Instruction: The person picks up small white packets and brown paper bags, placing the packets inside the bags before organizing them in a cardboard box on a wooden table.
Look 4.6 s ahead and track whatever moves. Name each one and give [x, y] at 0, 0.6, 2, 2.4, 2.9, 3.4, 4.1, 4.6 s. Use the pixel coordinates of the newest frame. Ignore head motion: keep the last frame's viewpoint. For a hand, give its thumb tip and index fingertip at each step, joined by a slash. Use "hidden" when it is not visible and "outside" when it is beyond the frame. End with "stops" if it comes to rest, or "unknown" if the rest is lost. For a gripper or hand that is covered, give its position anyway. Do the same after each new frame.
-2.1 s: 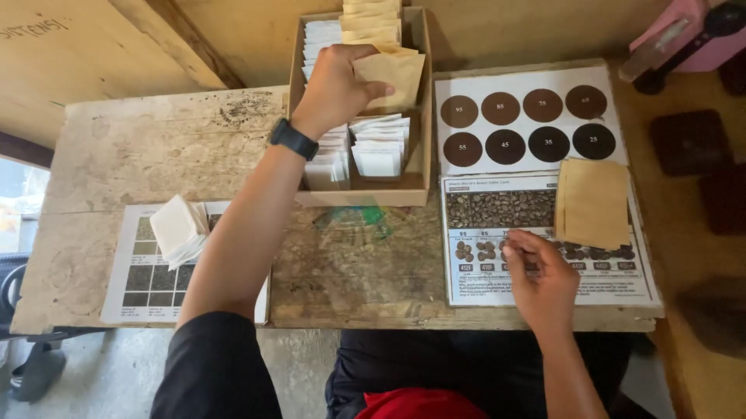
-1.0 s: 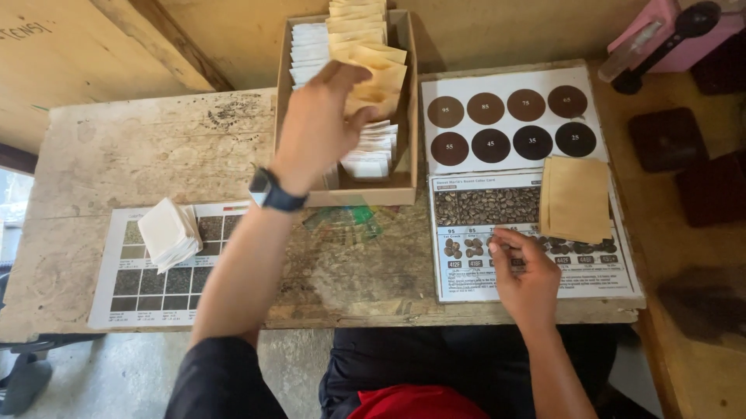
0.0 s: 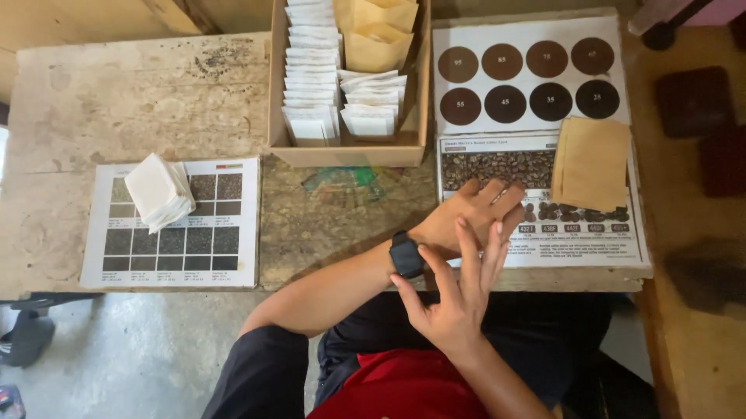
small white packet: [367, 123] [367, 123] hidden hidden hidden [377, 136] [370, 127] [369, 119]
left hand: [512, 214]/[520, 209] [488, 193]/[491, 187] [417, 126]/[406, 132] [371, 116]/[376, 127] [373, 124]/[372, 131] [366, 128]/[364, 127] [350, 124]/[347, 129] [352, 102]/[356, 107]
right hand: [396, 273]/[418, 249] [394, 279]/[434, 234] [481, 238]/[493, 224] [482, 238]/[494, 227] [482, 238]/[491, 228] stops

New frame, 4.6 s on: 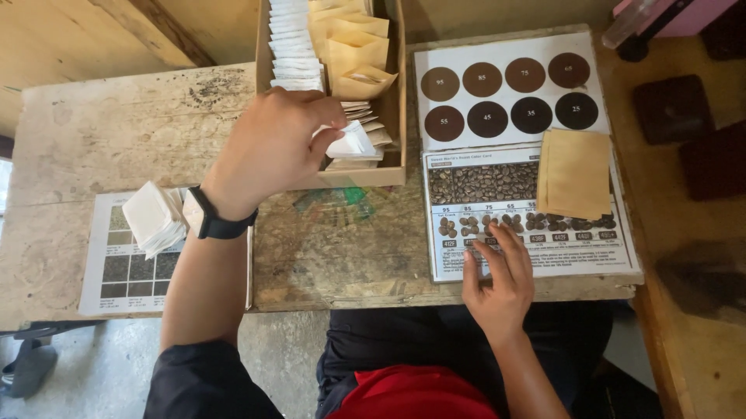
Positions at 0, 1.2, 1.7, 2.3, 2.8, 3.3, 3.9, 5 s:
small white packet: [349, 141] [522, 237] [553, 267] [566, 273] stops
left hand: [332, 125]/[337, 130] [503, 243]/[514, 223] [572, 216]/[579, 198] [571, 196]/[556, 195] [570, 199]/[560, 198] [567, 209]/[563, 198] [561, 209]/[560, 199] [557, 195]/[557, 197]
right hand: [468, 252]/[474, 243] [503, 250]/[524, 236] [546, 269]/[557, 270] [555, 277]/[562, 276] [555, 277]/[562, 275] [556, 277]/[561, 275] [551, 275]/[558, 274] [550, 274]/[557, 273]

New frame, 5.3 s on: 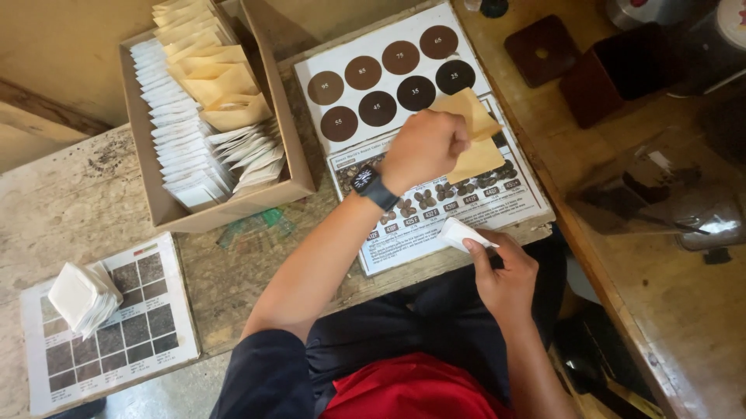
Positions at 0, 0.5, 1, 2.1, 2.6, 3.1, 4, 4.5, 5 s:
small white packet: [467, 235] [459, 229] [435, 212] [444, 224] [437, 238] [443, 222] [452, 216] [449, 221] [462, 225]
flat brown paper bag: [462, 123] [377, 176] [392, 214] [370, 182] [372, 173] [379, 178] [387, 189] [388, 186] [403, 178]
left hand: [455, 148]/[463, 146] [395, 208]/[389, 209] [410, 215]/[405, 217] [395, 204]/[400, 206] [396, 204]/[396, 206] [400, 208]/[409, 203] [408, 213]/[413, 216] [411, 215]/[414, 221] [413, 194]/[419, 209]
right hand: [463, 238]/[470, 235] [457, 238]/[466, 233] [434, 214]/[437, 201] [440, 230]/[450, 227] [437, 243]/[445, 243] [437, 224]/[446, 224] [450, 216]/[458, 216] [443, 220]/[450, 219] [455, 217]/[465, 223]

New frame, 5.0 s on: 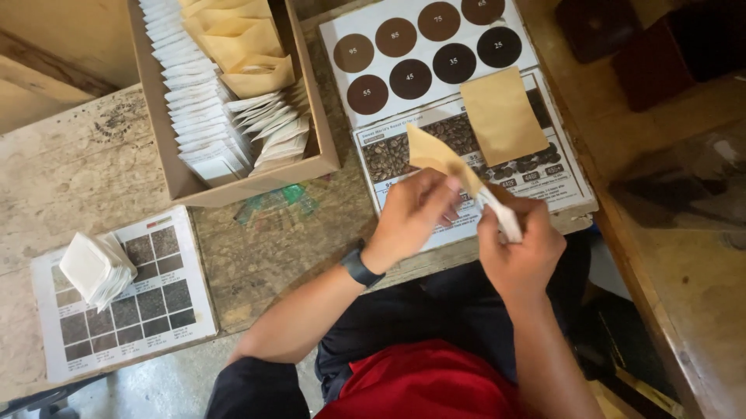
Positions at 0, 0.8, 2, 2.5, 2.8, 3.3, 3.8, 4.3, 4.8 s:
small white packet: [500, 214] [432, 231] [435, 231] [447, 226] [518, 195] [524, 188] [526, 187] [523, 189] [520, 189]
flat brown paper bag: [443, 162] [403, 172] [399, 171] [400, 167] [456, 133] [452, 143] [455, 151] [449, 157] [445, 160]
left hand: [455, 180]/[457, 195] [421, 180]/[449, 147] [427, 195]/[454, 153] [414, 172]/[453, 163] [453, 180]/[455, 158] [457, 187]/[455, 183] [465, 195]/[463, 189] [471, 203]/[469, 187] [475, 211]/[469, 185]
right hand: [494, 205]/[504, 213] [447, 222]/[435, 219] [447, 211]/[438, 213] [441, 208]/[448, 216] [486, 191]/[498, 193] [495, 183]/[506, 187] [497, 186]/[512, 188] [495, 186]/[509, 189] [490, 189]/[504, 190]

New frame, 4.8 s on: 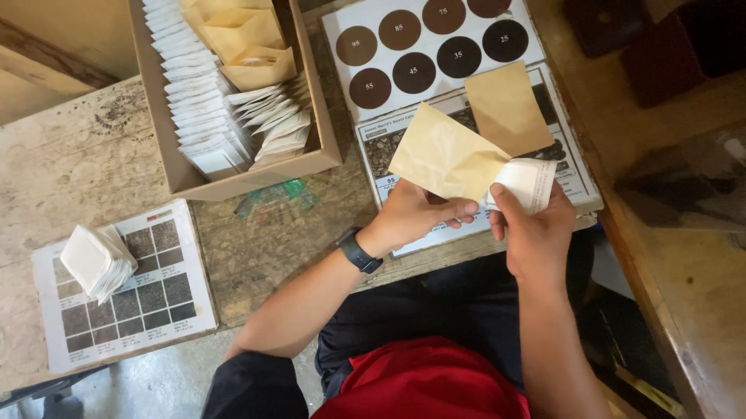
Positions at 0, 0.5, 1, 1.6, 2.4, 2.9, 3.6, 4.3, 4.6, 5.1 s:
small white packet: [523, 185] [445, 228] [436, 229] [442, 231] [443, 232] [446, 228] [449, 224] [515, 190] [531, 182] [527, 182]
flat brown paper bag: [448, 155] [421, 175] [410, 168] [409, 167] [405, 162] [405, 163] [405, 163] [465, 124] [471, 126] [463, 130]
left hand: [478, 207]/[472, 181] [425, 149]/[463, 151] [428, 174]/[455, 138] [432, 178]/[450, 133] [426, 174]/[449, 133] [432, 181]/[450, 138] [435, 185]/[454, 140] [458, 177]/[465, 165] [460, 179]/[464, 184] [456, 181]/[462, 192]
right hand: [493, 185]/[507, 186] [454, 219]/[455, 217] [451, 213]/[441, 215] [455, 210]/[446, 215] [455, 212]/[447, 215] [452, 205]/[449, 212] [454, 204]/[454, 208] [494, 181]/[507, 184] [497, 176]/[515, 171] [495, 176]/[508, 176]

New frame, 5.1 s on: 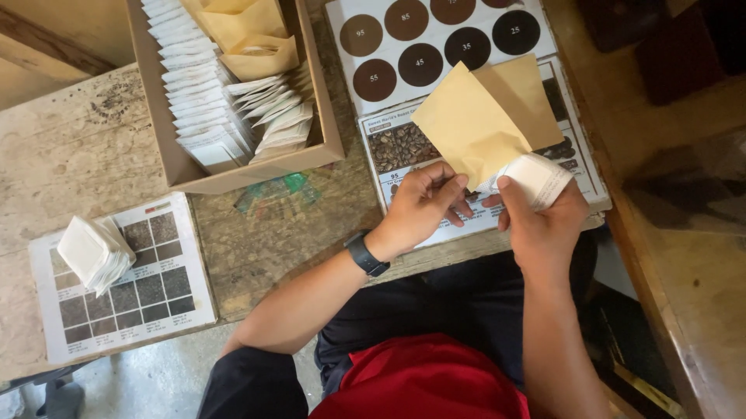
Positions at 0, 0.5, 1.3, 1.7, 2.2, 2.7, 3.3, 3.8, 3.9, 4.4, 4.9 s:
small white packet: [535, 182] [532, 181] [512, 192] [501, 197] [498, 205] [500, 203] [501, 202] [505, 202] [501, 203] [503, 204] [449, 227]
flat brown paper bag: [471, 126] [469, 133] [452, 144] [450, 147] [453, 142] [441, 152] [440, 159] [440, 160] [440, 159] [444, 155] [427, 157]
left hand: [462, 179]/[467, 190] [462, 182]/[466, 196] [468, 187]/[458, 189] [465, 192]/[456, 196] [461, 190]/[452, 192] [462, 194]/[451, 195] [464, 193]/[456, 200] [467, 196]/[459, 201] [466, 195]/[459, 201] [471, 198]/[460, 204] [434, 151]/[474, 156]
right hand: [503, 174]/[515, 175] [503, 179]/[513, 175] [485, 192]/[496, 194] [479, 193]/[490, 201] [480, 200]/[488, 216] [482, 202]/[493, 214] [485, 200]/[494, 210] [488, 196]/[495, 203] [487, 200]/[495, 208] [488, 201]/[497, 215] [461, 211]/[463, 223]

